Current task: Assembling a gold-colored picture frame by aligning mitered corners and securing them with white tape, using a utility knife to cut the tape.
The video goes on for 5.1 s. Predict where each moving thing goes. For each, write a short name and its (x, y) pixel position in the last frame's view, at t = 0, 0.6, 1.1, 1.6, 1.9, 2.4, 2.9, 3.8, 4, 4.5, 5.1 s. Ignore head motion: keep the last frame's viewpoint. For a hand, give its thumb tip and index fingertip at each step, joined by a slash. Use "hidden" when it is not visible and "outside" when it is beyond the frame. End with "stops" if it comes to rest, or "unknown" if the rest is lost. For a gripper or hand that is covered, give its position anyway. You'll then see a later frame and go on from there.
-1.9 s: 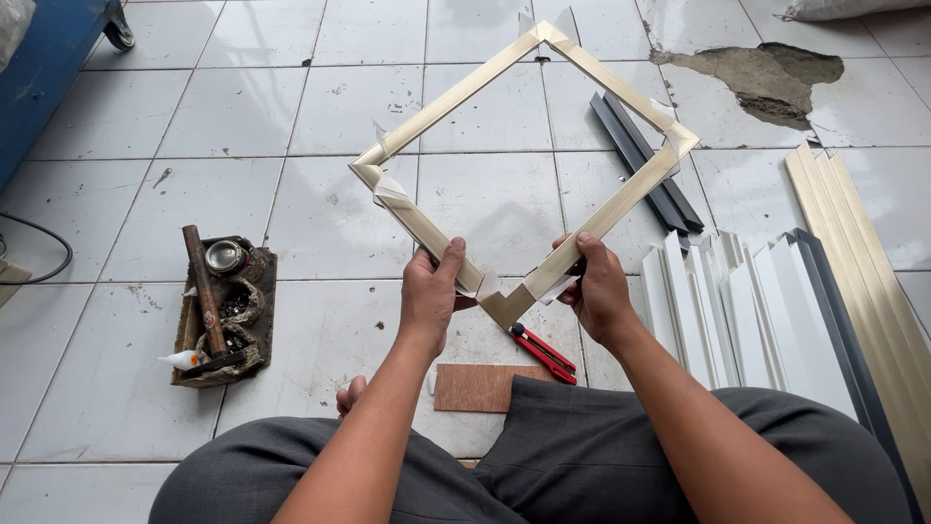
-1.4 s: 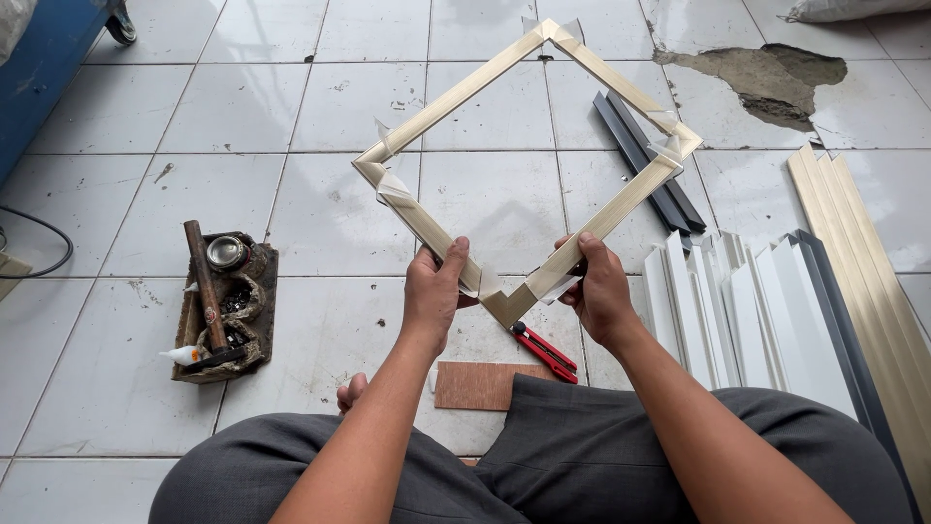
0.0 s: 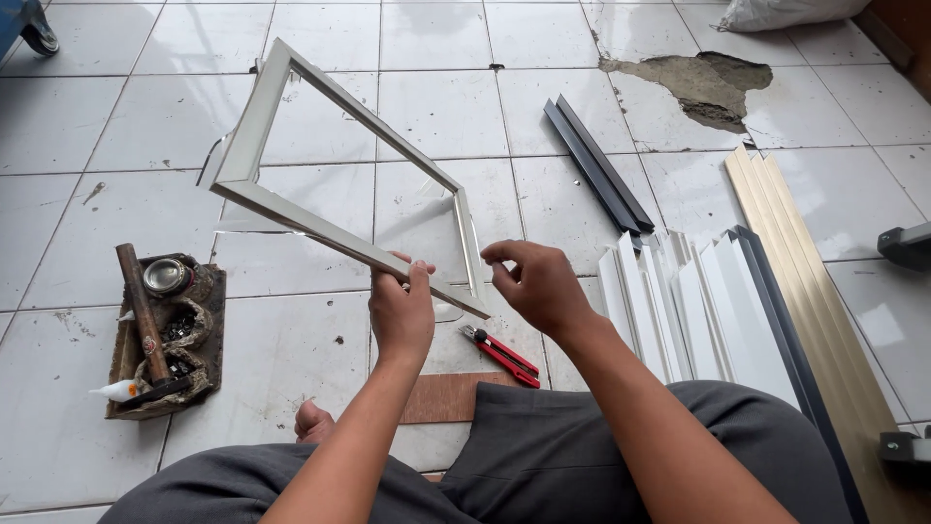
gold picture frame: (364, 189) (339, 218) (350, 224) (352, 224) (352, 226) (353, 228) (352, 226) (353, 230) stops
small white glue bottle: hidden (541, 289) (499, 316) (495, 316) (496, 316) (501, 313) (501, 314) (505, 312) (503, 311) (502, 312) (552, 269)
left hand: (417, 265)/(409, 262) (391, 274)/(374, 271) (382, 288)/(365, 285) (381, 286)/(363, 283) (380, 286)/(362, 283) (382, 287)/(363, 285) (382, 286)/(364, 285) (381, 286)/(363, 284) (382, 286)/(363, 284) (381, 285)/(362, 284) (383, 276)/(365, 280)
right hand: (498, 266)/(484, 252) (534, 288)/(536, 286) (496, 331)/(498, 322) (492, 328)/(494, 321) (492, 329)/(492, 321) (492, 326)/(493, 319) (492, 328)/(492, 321) (497, 327)/(498, 322) (495, 326)/(496, 323) (494, 326)/(497, 323) (542, 273)/(542, 270)

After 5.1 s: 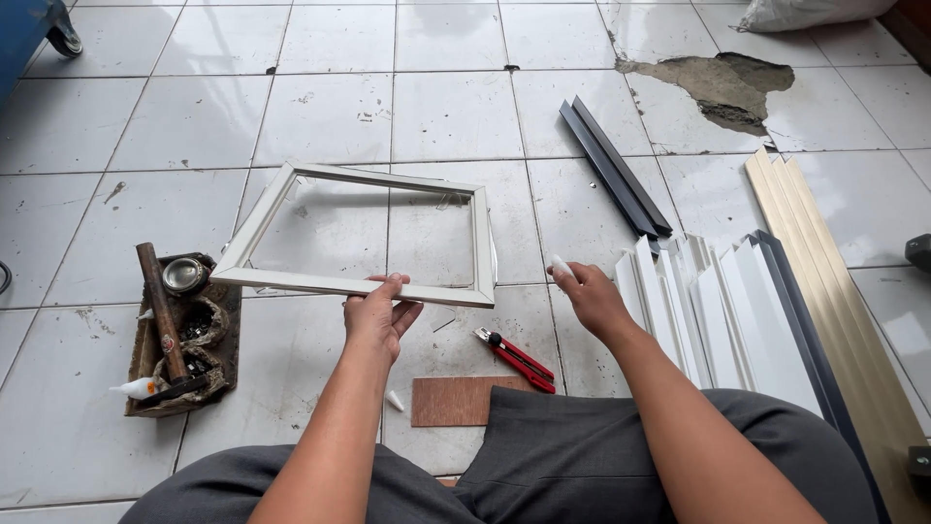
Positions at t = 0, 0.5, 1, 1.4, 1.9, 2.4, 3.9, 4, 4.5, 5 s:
gold picture frame: (371, 233) (371, 234) (371, 233) (373, 235) (367, 224) (436, 138) (502, 201) (493, 217) (426, 231) (422, 250)
small white glue bottle: (563, 269) (566, 296) (568, 296) (562, 302) stops
left hand: (395, 275)/(377, 279) (396, 274)/(379, 279) (396, 275)/(379, 279) (397, 275)/(380, 280) (395, 268)/(380, 269) (481, 253)/(471, 236) (474, 287)/(470, 271) (472, 265)/(467, 272) (361, 252)/(384, 247) (321, 286)/(356, 280)
right hand: (553, 273)/(553, 270) (565, 313)/(560, 293) (577, 317)/(571, 280) (503, 284)/(521, 278) (482, 283)/(499, 294) (469, 293)/(472, 286) (540, 237)/(529, 233) (527, 246)/(515, 242) (447, 315)/(449, 282) (544, 248)/(512, 242)

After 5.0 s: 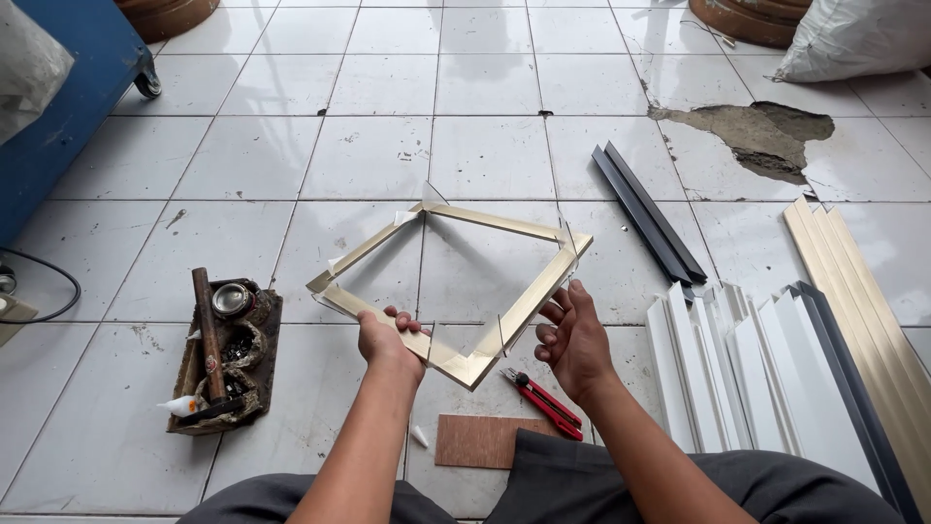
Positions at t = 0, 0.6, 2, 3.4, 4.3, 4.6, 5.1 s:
gold picture frame: (451, 284) (462, 257) (540, 170) (629, 265) (605, 244) (626, 256) (654, 266)
left hand: (354, 316)/(387, 311) (474, 297)/(485, 286) (451, 284)/(437, 284) (487, 342)/(477, 292) (499, 343)/(472, 313) (500, 348)/(476, 318) (491, 354)/(481, 325)
right hand: (573, 288)/(540, 281) (489, 327)/(496, 307) (518, 308)/(506, 308) (492, 347)/(489, 327) (548, 362)/(529, 319) (631, 341)/(637, 317) (582, 353)/(581, 337)

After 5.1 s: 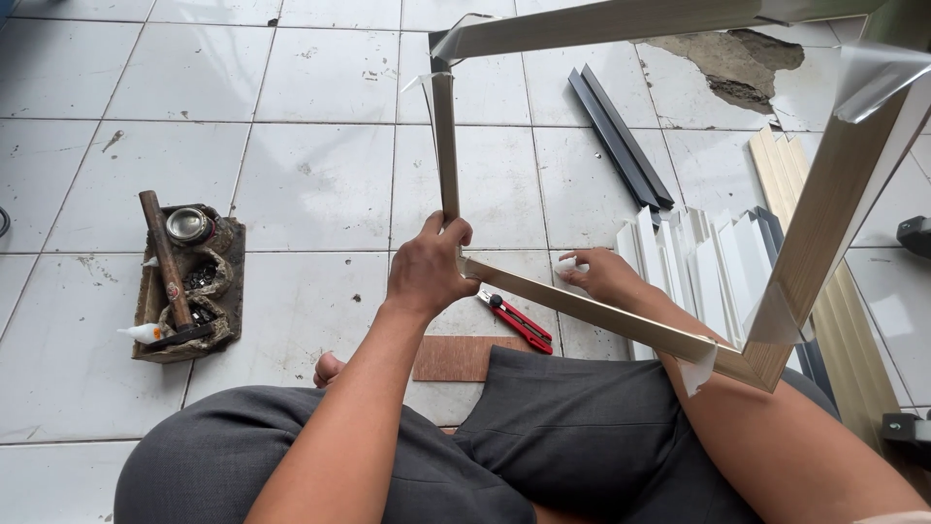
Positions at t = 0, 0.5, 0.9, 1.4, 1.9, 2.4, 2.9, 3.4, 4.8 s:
gold picture frame: (640, 182) (659, 273) (648, 276) (646, 283) (647, 282) (647, 283) (648, 283) (647, 282) (619, 177)
small white glue bottle: (567, 266) (532, 257) (523, 271) (524, 268) (523, 265) (522, 264) (522, 265) (540, 252) (574, 269)
left hand: (475, 274)/(464, 245) (476, 294)/(478, 263) (476, 292)/(479, 260) (479, 288)/(480, 256) (482, 286)/(481, 256) (481, 284)/(481, 256) (480, 284)/(480, 256) (480, 282)/(478, 254) (474, 269)/(461, 239)
right hand: (563, 276)/(563, 262) (521, 274)/(526, 263) (520, 287)/(511, 274) (513, 286)/(515, 278) (513, 283)/(512, 275) (512, 282)/(512, 276) (511, 282)/(516, 282) (524, 256)/(529, 266) (620, 258)/(602, 226)

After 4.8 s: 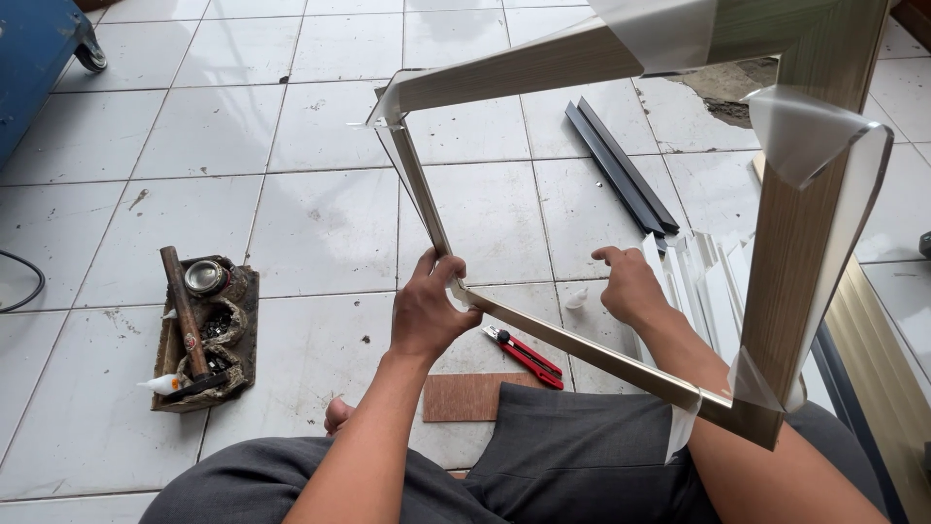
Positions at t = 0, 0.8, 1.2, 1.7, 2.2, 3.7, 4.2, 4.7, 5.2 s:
gold picture frame: (611, 211) (553, 135) (512, 188) (510, 187) (603, 94) (402, 213) (381, 216) (391, 230) (390, 241)
small white glue bottle: (576, 300) (576, 300) (576, 300) (576, 300) (576, 300) (576, 300) (576, 300) (576, 300) (526, 299)
left hand: (475, 307)/(462, 278) (434, 230)/(428, 234) (445, 247)/(443, 258) (448, 248)/(445, 258) (536, 264)/(523, 230) (421, 262)/(419, 260) (372, 257)/(389, 257) (376, 264)/(394, 265) (395, 282)/(393, 289)
right hand: (621, 288)/(601, 256) (552, 252)/(527, 250) (549, 254)/(527, 255) (547, 256)/(525, 257) (536, 240)/(531, 233) (503, 283)/(511, 324) (535, 261)/(538, 297) (581, 313)/(575, 291) (519, 315)/(526, 312)

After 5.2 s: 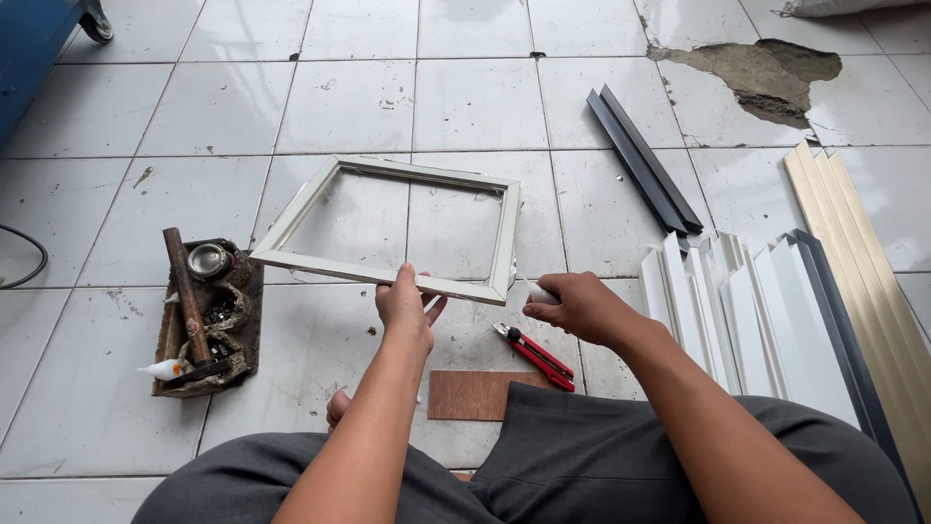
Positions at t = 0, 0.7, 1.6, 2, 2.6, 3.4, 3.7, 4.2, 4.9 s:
small white glue bottle: (540, 293) (532, 300) (531, 298) (530, 299) (567, 269) (589, 287) stops
right hand: (533, 309)/(539, 306) (519, 316)/(527, 310) (518, 316)/(521, 306) (518, 317)/(519, 309) (549, 262)/(544, 278) (594, 298)/(586, 278) (595, 305)/(587, 282) (597, 309)/(590, 280) (631, 290)/(621, 256)

